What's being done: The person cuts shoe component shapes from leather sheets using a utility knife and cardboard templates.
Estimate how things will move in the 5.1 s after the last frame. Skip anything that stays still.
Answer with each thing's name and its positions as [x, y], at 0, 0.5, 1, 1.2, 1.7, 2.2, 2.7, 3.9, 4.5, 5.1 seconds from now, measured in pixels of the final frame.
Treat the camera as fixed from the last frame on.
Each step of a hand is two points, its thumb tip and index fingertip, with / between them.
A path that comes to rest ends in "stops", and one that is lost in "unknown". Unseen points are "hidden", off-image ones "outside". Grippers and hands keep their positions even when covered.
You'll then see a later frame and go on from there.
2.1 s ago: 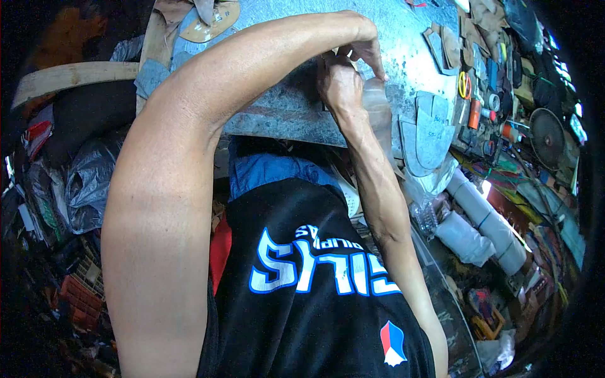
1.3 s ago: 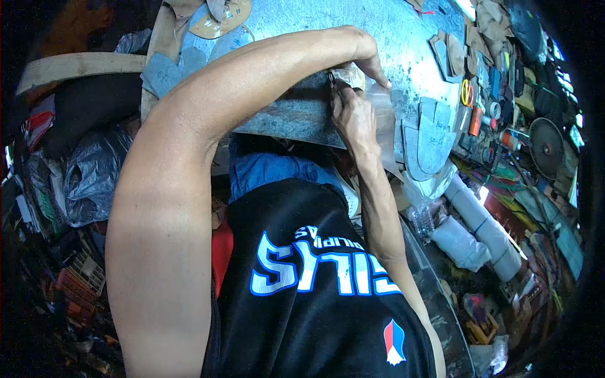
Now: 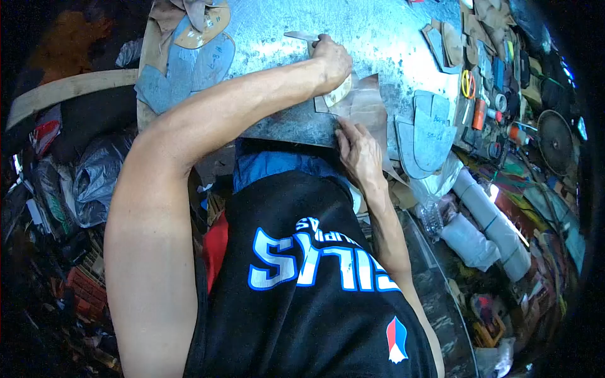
utility knife: [337, 121] [338, 50] [321, 42] [322, 42] [333, 42] [345, 49] [350, 54] [361, 80] [357, 82] [347, 105]
left hand: [326, 72]/[335, 62] [322, 86]/[326, 69] [326, 92]/[329, 62] stops
right hand: [341, 133]/[341, 121] [350, 57]/[344, 47] [330, 43]/[323, 35] [330, 41]/[324, 35] [340, 44]/[333, 38] [354, 51]/[348, 45] [358, 56]/[351, 49] [366, 88]/[364, 78] [359, 99]/[359, 84] [349, 109]/[355, 101]

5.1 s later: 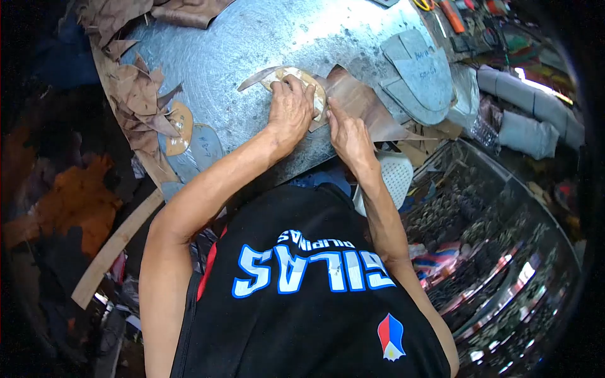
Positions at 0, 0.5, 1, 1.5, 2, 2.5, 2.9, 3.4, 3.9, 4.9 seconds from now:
utility knife: [328, 112] [321, 128] [315, 146] [333, 117] [351, 90] [332, 101] [353, 62] outside outside outside
taped half-round cardboard template: [304, 89] [304, 89] [304, 89] [297, 91] [310, 95] [302, 105] stops
half-round brown leather piece: hidden hidden hidden hidden hidden [258, 88] [266, 71] outside outside outside
left hand: [313, 110]/[307, 87] [313, 108]/[304, 84] [309, 108]/[305, 81] [285, 81]/[280, 59] [286, 90]/[285, 68] [230, 82]/[231, 77] [228, 69]/[228, 66] [316, 30]/[304, 24] [289, 66]/[277, 60] [314, 97]/[289, 77]
right hand: [332, 115]/[333, 102] [321, 133]/[328, 122] [314, 153]/[321, 143] [302, 114]/[315, 82] [333, 98]/[347, 74] [322, 109]/[326, 81] [334, 68]/[331, 46] outside outside outside

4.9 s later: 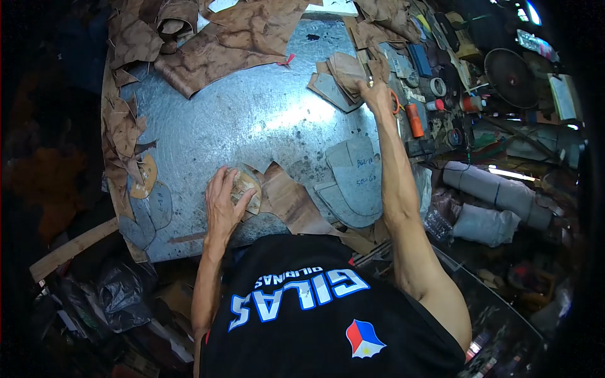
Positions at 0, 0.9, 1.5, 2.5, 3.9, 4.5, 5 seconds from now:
utility knife: [370, 81] [365, 83] [272, 163] hidden [287, 154] [288, 153] [370, 103]
half-round brown leather piece: [348, 72] [337, 73] [238, 150] [267, 150] [262, 152] [268, 157] [351, 81]
stack of brown leather pieces: [347, 76] [340, 75] [243, 155] [264, 151] [263, 153] [268, 158] [351, 83]
left hand: [249, 191]/[233, 170] [233, 196]/[220, 172] [228, 154]/[234, 126] [257, 139]/[247, 142] [250, 153]/[253, 140] [258, 149]/[262, 138] [213, 180]/[207, 160]
right hand: [354, 81]/[367, 84] [348, 85]/[352, 87] [269, 164]/[266, 149] [281, 147]/[291, 135] [278, 155]/[279, 138] [287, 156]/[282, 138] [359, 90]/[360, 86]

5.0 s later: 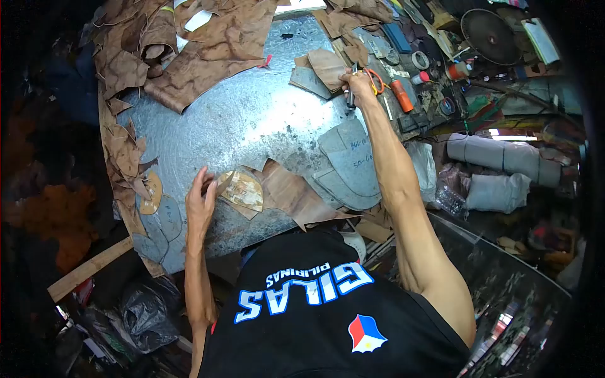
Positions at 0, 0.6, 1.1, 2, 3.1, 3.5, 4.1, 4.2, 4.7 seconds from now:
utility knife: [353, 87] [303, 164] [283, 162] [249, 248] [283, 209] [296, 193] [238, 177] stops
taped half-round cardboard template: [241, 190] [246, 190] [208, 194] [229, 248] [254, 184] [254, 184] hidden hidden hidden
irregular brown leather sheet: [295, 195] [295, 195] [270, 179] [270, 207] stops
left hand: [213, 183]/[205, 166] [260, 210]/[236, 177] [222, 213]/[201, 177] [218, 243]/[219, 228] [247, 198]/[239, 175] [247, 198]/[241, 176] [278, 176]/[265, 164] [281, 181]/[270, 165] [275, 194]/[266, 167]
right hand: [339, 76]/[340, 72] [298, 165]/[300, 152] [268, 166]/[275, 170] [240, 248]/[240, 235] [279, 207]/[276, 190] [282, 195]/[289, 183] [239, 185]/[242, 178] [239, 180]/[244, 174] [237, 179]/[240, 171]

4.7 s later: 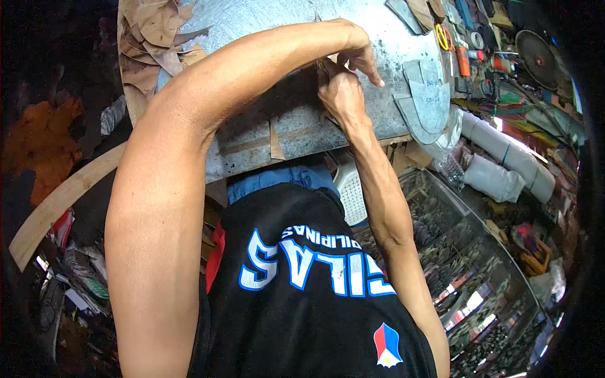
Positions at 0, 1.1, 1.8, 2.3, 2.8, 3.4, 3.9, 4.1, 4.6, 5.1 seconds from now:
utility knife: [322, 73] [333, 110] [376, 106] [328, 51] [333, 54] [352, 61] [354, 64] [353, 65] [357, 73] [362, 97]
left hand: [385, 98]/[354, 70] [318, 108]/[333, 87] [326, 108]/[333, 86] [330, 106]/[337, 81] [331, 107]/[337, 81] [331, 107]/[333, 87] [331, 106]/[335, 84] stops
right hand: [320, 73]/[322, 66] [338, 115]/[336, 104] [374, 112]/[376, 98] [340, 53]/[333, 46] [343, 55]/[335, 49] [363, 65]/[356, 59] [362, 68]/[356, 60] [363, 71]/[356, 62] [364, 76]/[358, 68] [364, 98]/[364, 89]

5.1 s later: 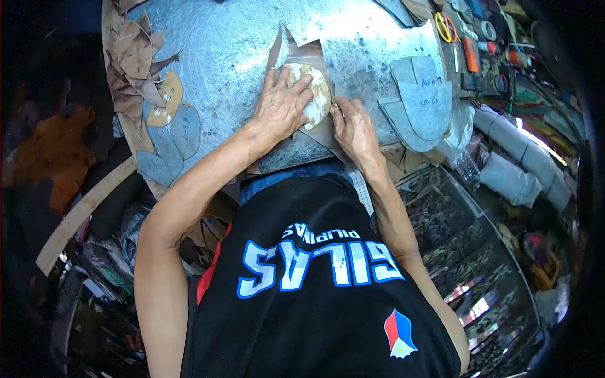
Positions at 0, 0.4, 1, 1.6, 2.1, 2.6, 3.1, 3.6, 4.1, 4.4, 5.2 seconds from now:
utility knife: [335, 108] [332, 124] [321, 135] [281, 169] [346, 154] [427, 241] [334, 111] [328, 89] [422, 18] outside outside
taped half-round cardboard template: [312, 95] [312, 95] [312, 95] [312, 95] [312, 95] [312, 95] [312, 95] [304, 94] [381, 25] [411, 1] hidden
irregular brown leather sheet: [323, 130] [323, 130] [323, 130] [323, 130] [326, 127] [410, 213] hidden hidden hidden hidden hidden
half-round brown leather piece: hidden hidden hidden hidden hidden hidden hidden [305, 95] [388, 23] [415, 0] outside
left hand: [305, 119]/[310, 93] [305, 118]/[310, 93] [310, 118]/[314, 97] [311, 118]/[311, 97] [309, 119]/[310, 95] [306, 123]/[310, 88] [299, 131]/[295, 93] stops
right hand: [337, 110]/[337, 99] [335, 125]/[338, 114] [321, 135]/[326, 130] [291, 149]/[294, 152] [336, 147]/[349, 147] [417, 234]/[417, 235] [329, 114]/[344, 97] [317, 87]/[331, 69] [403, 18]/[402, 15] outside outside

